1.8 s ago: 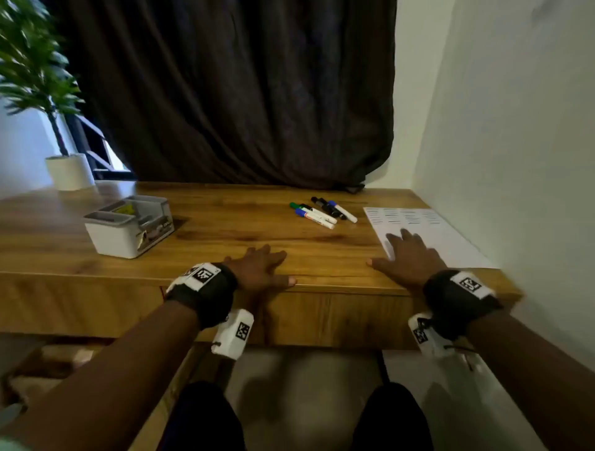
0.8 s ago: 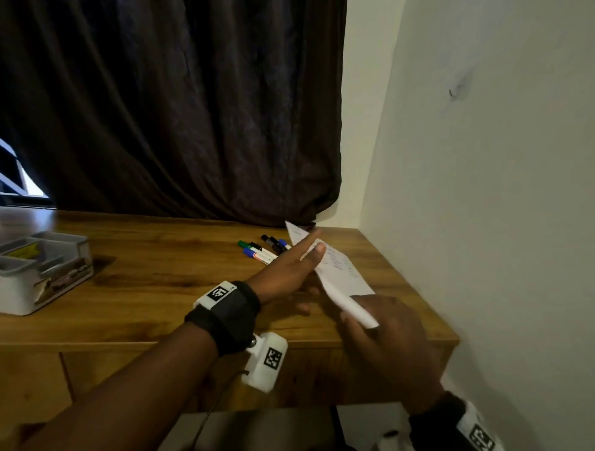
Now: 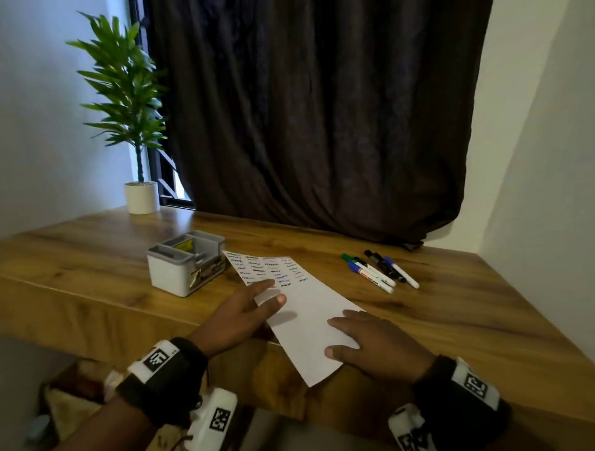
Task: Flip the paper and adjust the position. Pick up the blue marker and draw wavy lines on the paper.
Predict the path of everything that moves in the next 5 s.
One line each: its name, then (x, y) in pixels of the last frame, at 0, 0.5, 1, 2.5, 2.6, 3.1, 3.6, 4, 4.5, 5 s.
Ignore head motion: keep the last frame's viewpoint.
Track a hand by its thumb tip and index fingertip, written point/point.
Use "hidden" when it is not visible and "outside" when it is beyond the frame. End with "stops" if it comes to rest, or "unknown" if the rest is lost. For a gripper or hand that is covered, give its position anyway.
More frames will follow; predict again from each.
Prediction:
white paper sheet with scribbles: (299, 312) (335, 304) (335, 304) (335, 304) (335, 304) (335, 304) (335, 304) (347, 292) (344, 286) (344, 286)
blue marker with white barrel: (371, 277) (371, 277) (371, 277) (317, 212) (318, 216) (329, 211) (354, 248) (367, 258) (342, 277) (340, 283)
blue marker cap: (353, 267) (353, 267) (353, 267) hidden hidden hidden hidden (293, 258) (289, 262) (289, 261)
left hand: (284, 297)/(284, 282) (275, 320)/(267, 296) (278, 320)/(268, 297) (305, 217)/(312, 225) (304, 221)/(313, 228) (311, 215)/(318, 226) (299, 204)/(307, 222) (311, 228)/(315, 252) (313, 235)/(314, 259) (313, 237)/(313, 260)
right hand: (326, 348)/(327, 318) (375, 286)/(385, 282) (383, 283)/(392, 271) (333, 269)/(328, 268) (332, 266)/(327, 266) (306, 204)/(306, 227) (335, 237)/(324, 249) (346, 247)/(345, 259) (324, 276)/(322, 279) (328, 285)/(326, 282)

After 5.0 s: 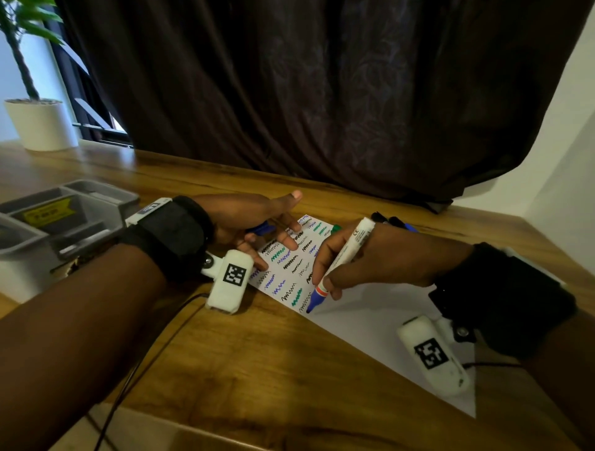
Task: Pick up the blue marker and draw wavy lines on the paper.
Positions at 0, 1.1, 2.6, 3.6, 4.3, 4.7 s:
blue marker with white barrel: (341, 263) (343, 263) (349, 254) (380, 179) (361, 193) (345, 193)
blue marker cap: (261, 229) (263, 228) (261, 228) (297, 199) (314, 199) (310, 178)
left hand: (301, 192)/(300, 229) (302, 191)/(301, 228) (303, 192)/(301, 228) (296, 207)/(302, 185) (307, 197)/(319, 192) (301, 168)/(310, 164)
right hand: (325, 283)/(323, 282) (326, 281)/(322, 283) (331, 272)/(337, 277) (367, 175)/(354, 170) (354, 188)/(348, 189) (348, 198)/(348, 191)

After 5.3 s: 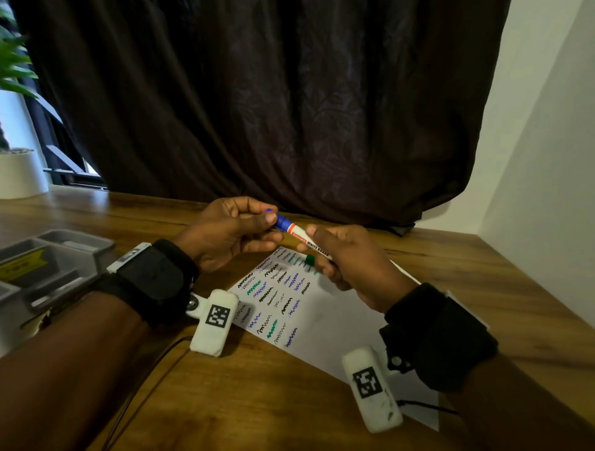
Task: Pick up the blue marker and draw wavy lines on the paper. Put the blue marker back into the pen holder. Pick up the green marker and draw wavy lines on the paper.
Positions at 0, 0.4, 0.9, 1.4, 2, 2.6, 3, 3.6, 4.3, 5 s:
blue marker with white barrel: (309, 241) (309, 242) (304, 234) (262, 228) outside outside outside stops
blue marker cap: (280, 221) (282, 225) (276, 215) (240, 193) outside outside outside stops
green marker with white barrel: (341, 273) (341, 273) (341, 273) (341, 273) (341, 273) (341, 273) (341, 273) (341, 273) (318, 242) (316, 224)
green marker cap: (311, 259) (311, 259) (311, 259) (311, 259) (311, 259) (311, 259) (311, 259) (311, 259) (302, 237) (299, 220)
left hand: (272, 216)/(278, 209) (274, 224)/(282, 212) (269, 213)/(277, 204) (236, 185)/(244, 176) outside outside (203, 155)/(207, 143) (292, 227)/(298, 226) (295, 222)/(299, 221) (291, 220)/(292, 217)
right hand: (311, 224)/(302, 250) (315, 234)/(300, 254) (310, 228)/(286, 246) (307, 247)/(301, 260) (297, 276)/(294, 278) (301, 277)/(296, 282) (306, 270)/(301, 277) (382, 229)/(378, 238) (317, 254)/(324, 243) (292, 225)/(295, 230)

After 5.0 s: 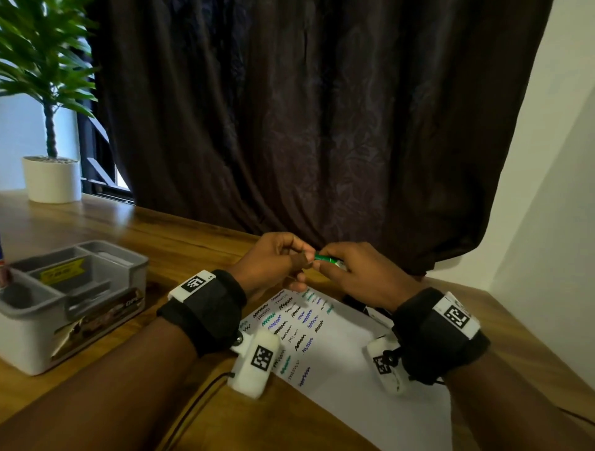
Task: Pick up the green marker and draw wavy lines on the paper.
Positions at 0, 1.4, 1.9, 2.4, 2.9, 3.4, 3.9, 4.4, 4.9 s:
green marker with white barrel: (338, 264) (369, 278) (377, 265) (348, 302) (343, 315) (340, 317) (341, 317) (342, 315) (347, 307)
green marker cap: (323, 259) (307, 275) (306, 283) stops
left hand: (313, 257)/(314, 254) (302, 271)/(304, 275) (302, 278)/(304, 285) (300, 281)/(302, 288) stops
right hand: (314, 262)/(315, 267) (349, 255)/(336, 246) (353, 258)/(336, 264) (332, 320)/(325, 314) (332, 333)/(328, 330) (328, 334)/(323, 328) (332, 331)/(328, 327) (332, 328)/(331, 327) (334, 317)/(332, 316)

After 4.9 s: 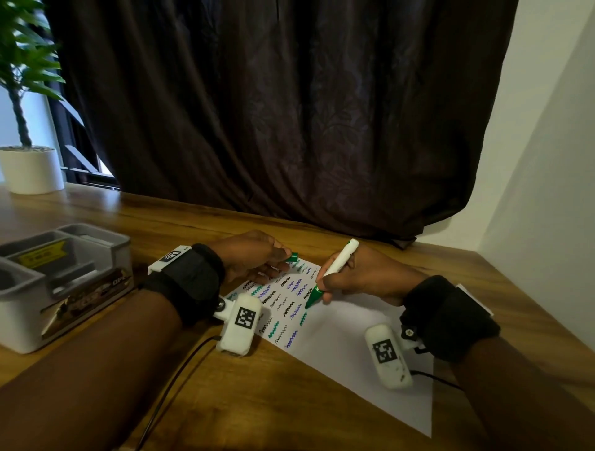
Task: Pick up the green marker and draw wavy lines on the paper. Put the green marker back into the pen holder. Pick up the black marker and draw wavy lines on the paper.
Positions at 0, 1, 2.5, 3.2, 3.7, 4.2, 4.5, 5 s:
green marker with white barrel: (333, 272) (342, 238) (220, 191) outside (5, 274) stops
green marker cap: (292, 258) (305, 246) (186, 162) outside (2, 268) stops
left hand: (288, 253)/(292, 259) (296, 247)/(303, 244) (170, 153)/(181, 160) outside (44, 133)/(37, 133) (309, 225)/(311, 224) (305, 233)/(308, 232) (307, 230)/(310, 229)
right hand: (320, 283)/(319, 283) (335, 234)/(331, 237) (308, 283)/(303, 291) (312, 288)/(308, 295) (312, 285)/(309, 295) (311, 279)/(306, 291) (320, 270)/(315, 279) (357, 274)/(371, 275)

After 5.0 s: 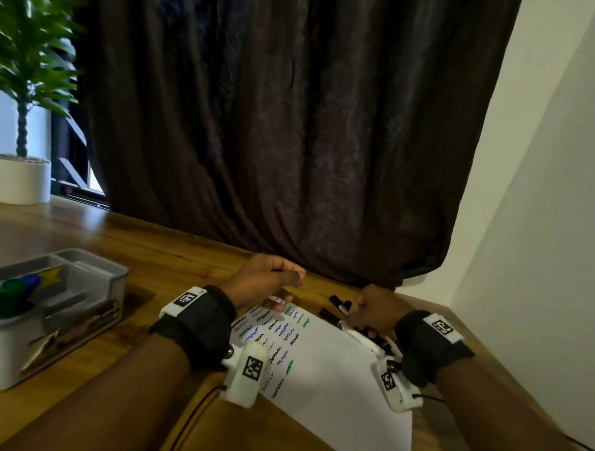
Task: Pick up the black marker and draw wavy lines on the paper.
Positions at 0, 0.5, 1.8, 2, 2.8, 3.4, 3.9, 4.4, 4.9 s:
black marker with white barrel: (353, 334) (328, 285) (320, 283) (330, 281) (345, 261) (324, 302) (322, 313) stops
black marker cap: (330, 318) (309, 280) (301, 280) (287, 281) (286, 290) stops
left hand: (302, 276)/(305, 275) (309, 277)/(314, 279) (291, 280)/(295, 287) (283, 276)/(283, 282) (283, 284)/(284, 291) (283, 286)/(284, 292) (284, 287)/(283, 295) stops
right hand: (343, 321)/(356, 324) (314, 294)/(318, 286) (295, 287)/(306, 289) (325, 281)/(315, 272) (328, 273)/(318, 271) (314, 309)/(310, 313) (312, 323)/(309, 326) stops

